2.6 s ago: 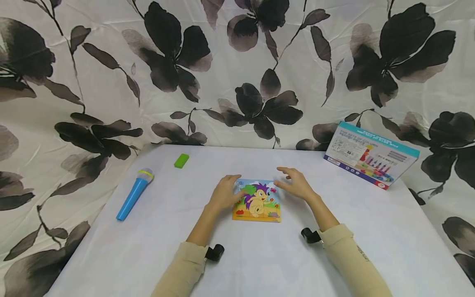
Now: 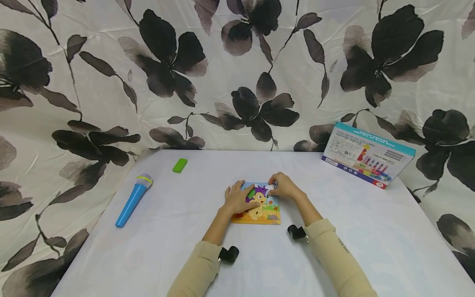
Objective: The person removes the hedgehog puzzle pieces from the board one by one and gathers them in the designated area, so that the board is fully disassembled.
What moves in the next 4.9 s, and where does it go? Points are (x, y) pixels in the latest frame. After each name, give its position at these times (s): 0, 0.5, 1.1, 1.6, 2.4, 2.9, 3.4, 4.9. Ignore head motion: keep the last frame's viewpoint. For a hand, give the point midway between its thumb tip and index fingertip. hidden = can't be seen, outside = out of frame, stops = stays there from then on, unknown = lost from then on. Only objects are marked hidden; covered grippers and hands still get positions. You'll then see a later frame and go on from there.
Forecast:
light blue and purple corner puzzle piece with pink butterfly: (269, 191) (269, 190) (272, 189) (287, 186) (322, 187) (329, 187) stops
right hand: (262, 189) (261, 185) (267, 180) (281, 179) (316, 179) (322, 180) (321, 181) (271, 180)

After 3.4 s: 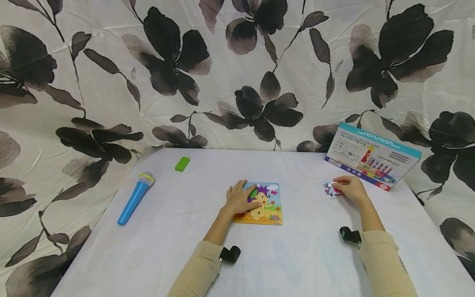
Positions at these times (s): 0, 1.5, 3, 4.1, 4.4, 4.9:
right hand: (324, 182) (273, 180) (249, 189) (249, 184) (251, 183) (260, 179)

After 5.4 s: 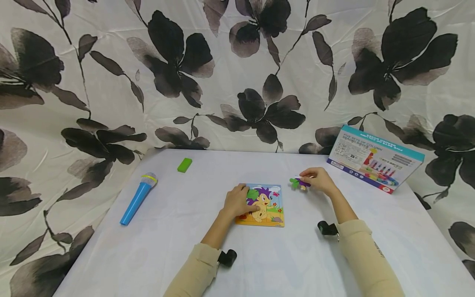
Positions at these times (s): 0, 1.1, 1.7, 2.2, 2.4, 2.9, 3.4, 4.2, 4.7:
green and purple edge puzzle piece: (300, 184) (314, 187) stops
right hand: (293, 177) (307, 181) (305, 182) (304, 181) (305, 181) (314, 170) (302, 175) (247, 185) (242, 189)

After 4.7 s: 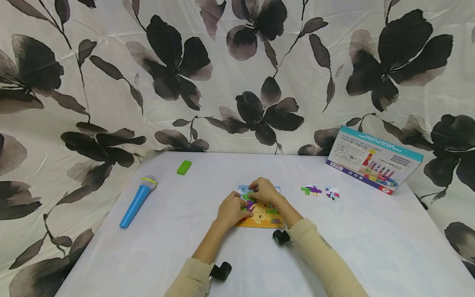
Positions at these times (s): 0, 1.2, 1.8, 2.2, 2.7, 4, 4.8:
blue and green corner puzzle piece: (246, 193) (246, 190) (288, 183) (293, 185) stops
right hand: (241, 191) (245, 184) (283, 177) (290, 179) (290, 181) (261, 197) (261, 203)

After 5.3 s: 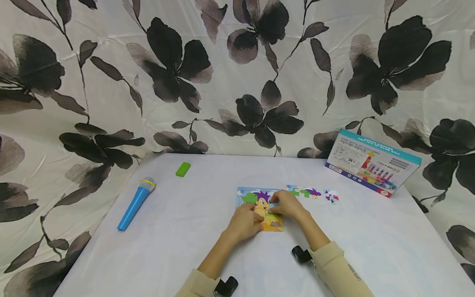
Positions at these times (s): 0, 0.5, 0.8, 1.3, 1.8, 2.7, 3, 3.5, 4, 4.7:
yellow and green edge puzzle piece with red flower: (271, 209) (271, 209) (271, 209) (271, 208) (271, 209) (271, 207) (272, 207) (294, 207) (326, 213) (334, 213)
right hand: (262, 207) (264, 207) (264, 206) (264, 207) (264, 205) (266, 202) (267, 201) (288, 201) (321, 206) (331, 208)

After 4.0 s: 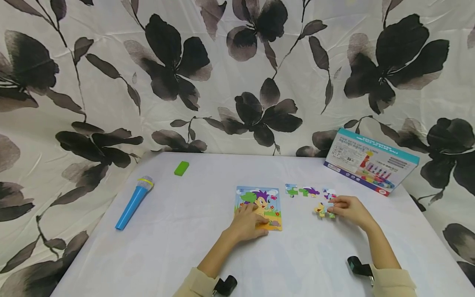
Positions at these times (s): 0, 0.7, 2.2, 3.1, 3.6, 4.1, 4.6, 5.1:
right hand: (320, 205) (329, 207) (328, 206) (309, 196) (267, 196) (252, 202) stops

